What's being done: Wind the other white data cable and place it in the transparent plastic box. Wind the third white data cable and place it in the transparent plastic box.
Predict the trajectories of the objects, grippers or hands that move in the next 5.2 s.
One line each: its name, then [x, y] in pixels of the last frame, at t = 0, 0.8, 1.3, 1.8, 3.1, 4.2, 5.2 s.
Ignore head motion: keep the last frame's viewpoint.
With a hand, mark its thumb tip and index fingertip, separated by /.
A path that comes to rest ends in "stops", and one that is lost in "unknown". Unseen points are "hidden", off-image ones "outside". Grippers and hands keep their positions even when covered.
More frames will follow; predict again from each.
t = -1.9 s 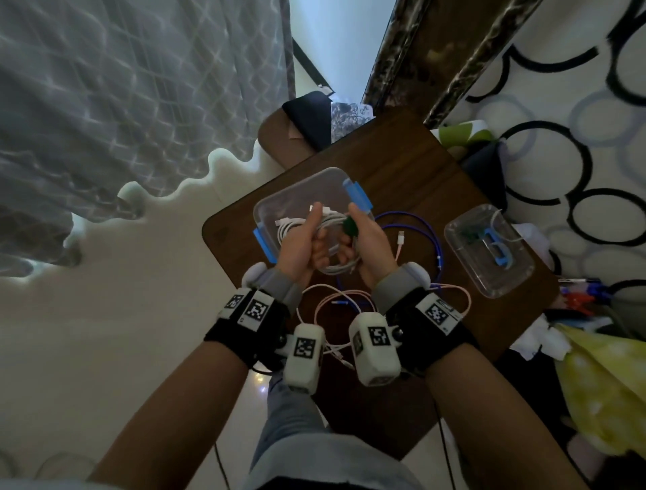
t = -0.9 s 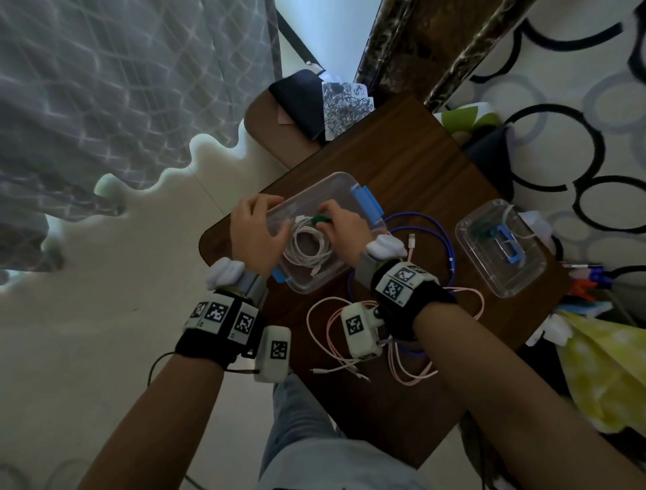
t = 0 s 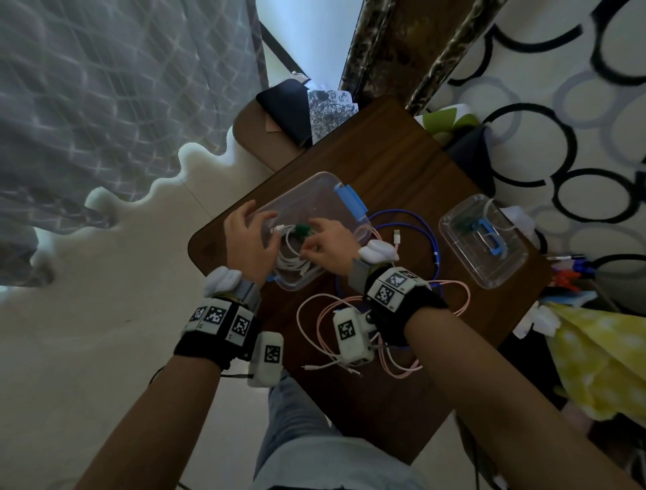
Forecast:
white cable coil with green tie: [293, 248] [365, 279] [436, 326] [422, 339] [403, 302] stops
transparent box with blue latches: [308, 228] [349, 274] [404, 330] [412, 324] [391, 296] stops
white data cable: [314, 323] [314, 323] [314, 323] [314, 323] [402, 283] [436, 280] [426, 295]
left hand: [278, 231]/[274, 213] [358, 261]/[356, 241] [393, 313]/[399, 285] [372, 315]/[371, 281] [396, 296]/[383, 273] [405, 229]/[430, 249] [433, 292]/[414, 291]
right hand: [303, 253]/[302, 253] [367, 291]/[370, 274] [421, 324]/[412, 302] [399, 334]/[394, 322] [432, 299]/[440, 283] [483, 275]/[470, 274] [440, 293]/[430, 289]

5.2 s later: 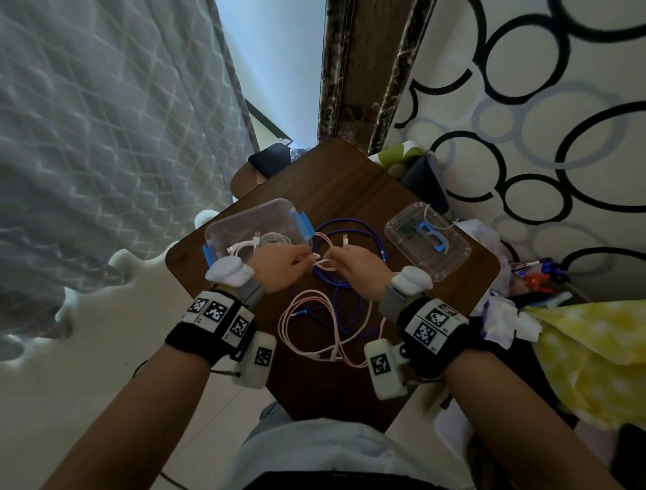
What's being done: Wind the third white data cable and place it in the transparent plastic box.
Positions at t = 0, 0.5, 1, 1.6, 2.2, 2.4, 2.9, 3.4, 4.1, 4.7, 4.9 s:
white data cable: [319, 263] [318, 234] [314, 224] [344, 252] [310, 211] [311, 241] [330, 259] [340, 245] [405, 297] [427, 290] [418, 289]
left hand: [316, 254]/[310, 261] [293, 210]/[308, 220] [325, 217]/[332, 208] [331, 232]/[347, 242] [285, 191]/[295, 198] [303, 194]/[314, 210] [327, 243]/[333, 255] [329, 227]/[336, 236] [393, 284]/[398, 299] [409, 271]/[424, 281] [396, 271]/[412, 279]
right hand: [328, 259]/[327, 262] [343, 250]/[339, 261] [333, 268]/[331, 268] [369, 218]/[360, 210] [382, 234]/[376, 227] [349, 263]/[339, 259] [337, 259]/[337, 257] [370, 261]/[366, 266] [406, 293]/[408, 293] [419, 273]/[423, 270] [405, 271]/[408, 268]

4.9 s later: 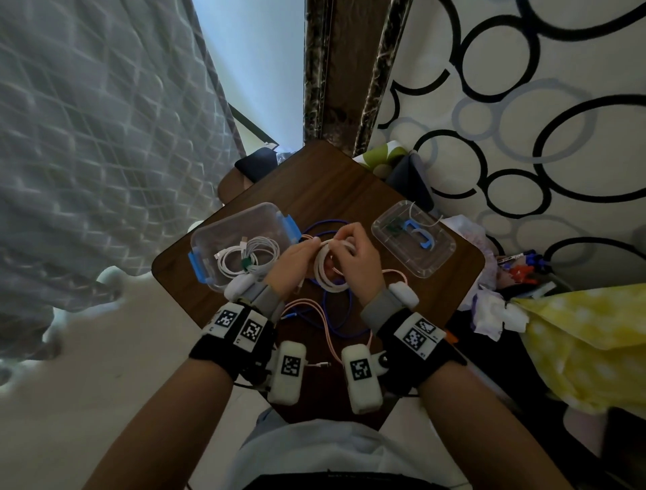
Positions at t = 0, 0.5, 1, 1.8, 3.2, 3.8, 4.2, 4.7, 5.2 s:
white data cable: [331, 265] [271, 271] [189, 226] [139, 197] [180, 247] [194, 249] [204, 254] [194, 261] [204, 260]
white cable tie strap: hidden hidden hidden [173, 206] [166, 198] [185, 204] [191, 218] [190, 211] [206, 206]
left hand: [318, 237]/[334, 250] [265, 235]/[270, 259] [171, 193]/[177, 217] [121, 168]/[135, 196] [184, 227]/[196, 230] [191, 223]/[199, 223] [197, 229]/[210, 229] [190, 240]/[192, 229] [201, 232]/[205, 224]
right hand: [330, 239]/[335, 236] [275, 236]/[269, 245] [329, 193]/[326, 172] [162, 191]/[163, 193] [172, 212]/[168, 217] [191, 223]/[190, 224] [195, 238]/[198, 238] [200, 225]/[193, 224] [209, 213]/[209, 219]

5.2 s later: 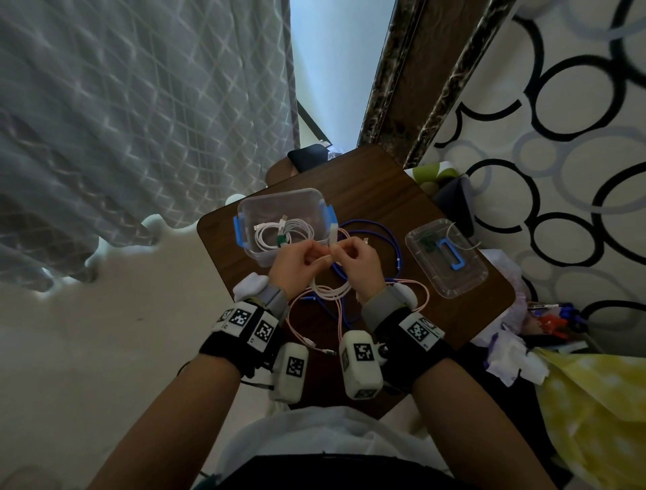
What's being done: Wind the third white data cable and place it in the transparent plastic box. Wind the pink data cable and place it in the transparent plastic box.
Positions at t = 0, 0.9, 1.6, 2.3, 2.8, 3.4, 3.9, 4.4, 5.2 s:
white data cable: [328, 283] [351, 268] [265, 207] [245, 211] [342, 271] [322, 298] [357, 276] [338, 213] [338, 213]
pink data cable: [339, 315] [339, 315] [339, 315] [339, 315] [339, 315] [339, 315] [339, 315] [339, 315] [396, 295]
white cable tie strap: [333, 237] [339, 270] [292, 243] [284, 248] [338, 294] [319, 287] hidden hidden hidden
left hand: [331, 257]/[329, 252] [337, 256]/[329, 242] [285, 238]/[285, 236] [283, 254]/[283, 251] [337, 296]/[330, 282] [303, 286]/[311, 296] [308, 304]/[297, 288] [336, 279]/[332, 273] [336, 286]/[344, 287]
right hand: [332, 244]/[332, 248] [338, 242]/[342, 250] [292, 248]/[283, 236] [283, 247]/[288, 244] [337, 291]/[338, 298] [332, 298]/[322, 304] [355, 280]/[357, 278] [410, 279]/[403, 276] [375, 308]/[381, 281]

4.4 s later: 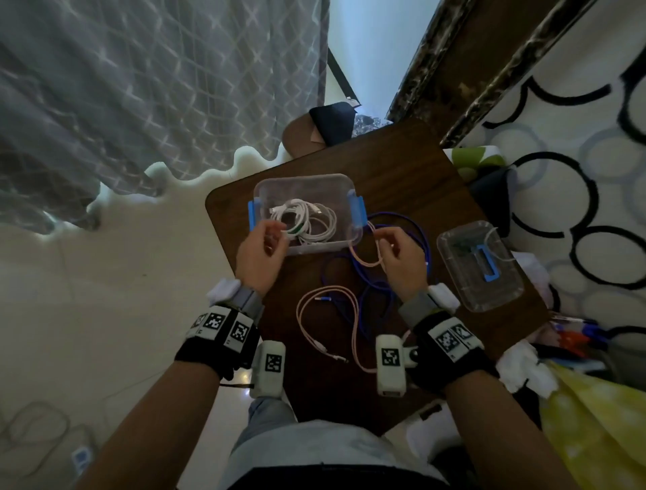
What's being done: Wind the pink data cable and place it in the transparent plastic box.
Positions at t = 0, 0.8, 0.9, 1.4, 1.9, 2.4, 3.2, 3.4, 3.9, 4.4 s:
pink data cable: [355, 318] [339, 273] [338, 268] [339, 271] [337, 244] [326, 266] [314, 229] [320, 211] [267, 224] [277, 191]
left hand: [287, 238]/[284, 229] [284, 248]/[293, 250] [286, 246]/[299, 246] [277, 215]/[280, 217] [320, 233]/[331, 210] [277, 195]/[278, 173] [297, 182]/[294, 181] [261, 183]/[256, 191] [271, 174]/[278, 171] [232, 148]/[243, 164]
right hand: [382, 241]/[375, 235] [333, 275]/[345, 242] [321, 268]/[338, 229] [384, 231]/[388, 220] [356, 209]/[364, 211] [388, 169]/[380, 170] [357, 183]/[349, 188] [409, 174]/[397, 175] [290, 178]/[297, 191] [337, 171]/[337, 176]

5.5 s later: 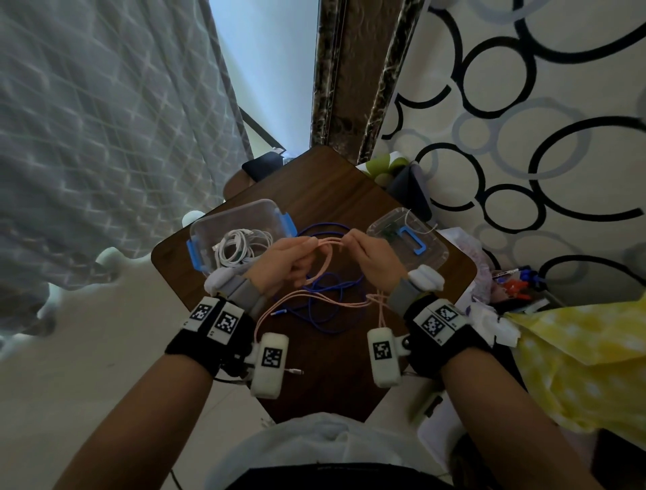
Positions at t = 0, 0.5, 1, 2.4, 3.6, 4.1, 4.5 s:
pink data cable: [326, 268] [305, 269] [327, 280] [310, 262] [316, 258] [292, 225] [328, 267]
left hand: [315, 238]/[327, 253] [300, 221]/[313, 225] [321, 262]/[318, 268] [304, 220]/[326, 226] [310, 234]/[314, 255] [297, 206]/[313, 217] [320, 241]/[325, 272]
right hand: [344, 236]/[343, 252] [304, 290]/[306, 291] [353, 274]/[343, 270] [311, 259]/[306, 266] [328, 231]/[325, 239] [303, 276]/[307, 282] [330, 245]/[335, 244]

